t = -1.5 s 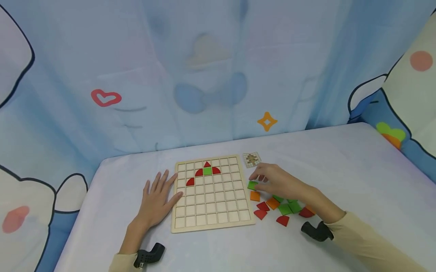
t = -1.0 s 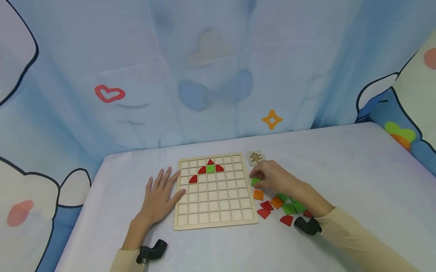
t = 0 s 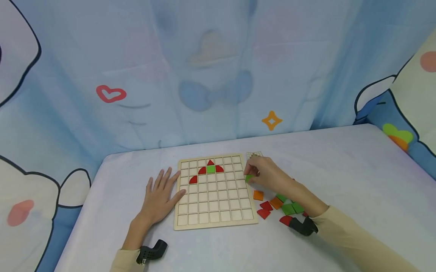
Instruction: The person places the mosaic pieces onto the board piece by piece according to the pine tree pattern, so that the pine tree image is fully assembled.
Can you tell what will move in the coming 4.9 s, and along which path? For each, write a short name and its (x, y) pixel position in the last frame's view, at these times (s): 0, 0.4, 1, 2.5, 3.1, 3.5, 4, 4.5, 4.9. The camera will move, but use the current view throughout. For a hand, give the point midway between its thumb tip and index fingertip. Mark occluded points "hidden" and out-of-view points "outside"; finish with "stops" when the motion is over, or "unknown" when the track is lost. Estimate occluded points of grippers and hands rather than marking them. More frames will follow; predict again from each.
green square tile: (249, 178) (214, 178) (202, 179) stops
right hand: (258, 179) (224, 176) (212, 176) (213, 176) (249, 185) (263, 196) stops

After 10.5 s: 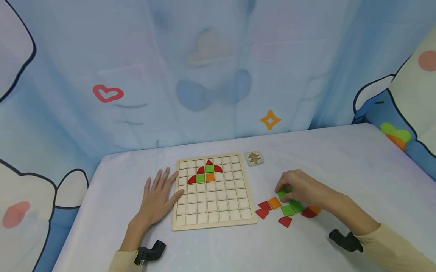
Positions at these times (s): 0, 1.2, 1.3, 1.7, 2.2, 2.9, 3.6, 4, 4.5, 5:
green square tile: (283, 195) (234, 180) (226, 178) (219, 176) stops
right hand: (288, 197) (245, 180) (237, 177) (229, 174) (228, 174) (229, 175) (283, 180) (299, 182) stops

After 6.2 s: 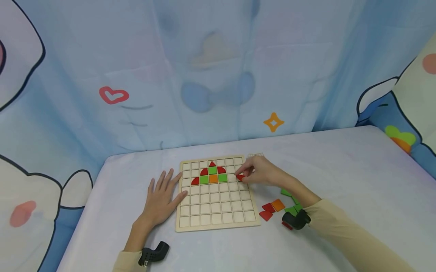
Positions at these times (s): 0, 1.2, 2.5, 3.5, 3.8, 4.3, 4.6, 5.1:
red quarter-circle tile: (240, 177) (232, 177) stops
red quarter-circle tile: (268, 208) (268, 208) (268, 208) (267, 206) (267, 205) (261, 200) (233, 196) (205, 188)
right hand: (251, 177) (241, 173) (260, 193) (276, 209) (276, 209) (266, 205) (241, 201) (216, 187)

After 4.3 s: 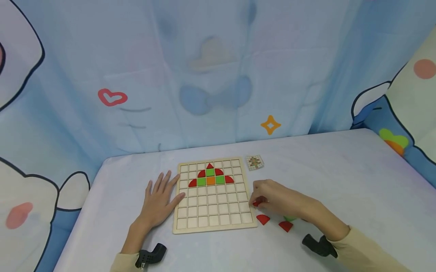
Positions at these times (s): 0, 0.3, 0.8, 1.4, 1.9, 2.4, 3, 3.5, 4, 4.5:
red quarter-circle tile: (258, 202) (230, 198) (202, 190) stops
right hand: (263, 206) (239, 203) (213, 188) (212, 189) (213, 189) (214, 190) (217, 191) (264, 190) (287, 192) (293, 188)

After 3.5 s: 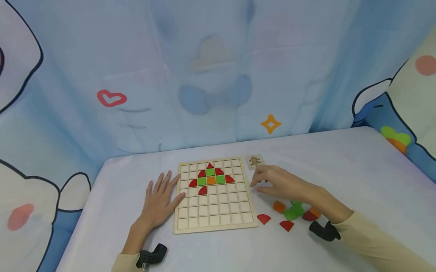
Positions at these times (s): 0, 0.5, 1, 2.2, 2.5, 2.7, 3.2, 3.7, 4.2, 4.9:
green square tile: (284, 190) (285, 189) (286, 186) (229, 187) (213, 187) stops
right hand: (264, 189) (287, 191) (294, 187) (238, 184) (222, 184) (220, 186) (221, 188) (221, 188) (224, 188) (268, 217)

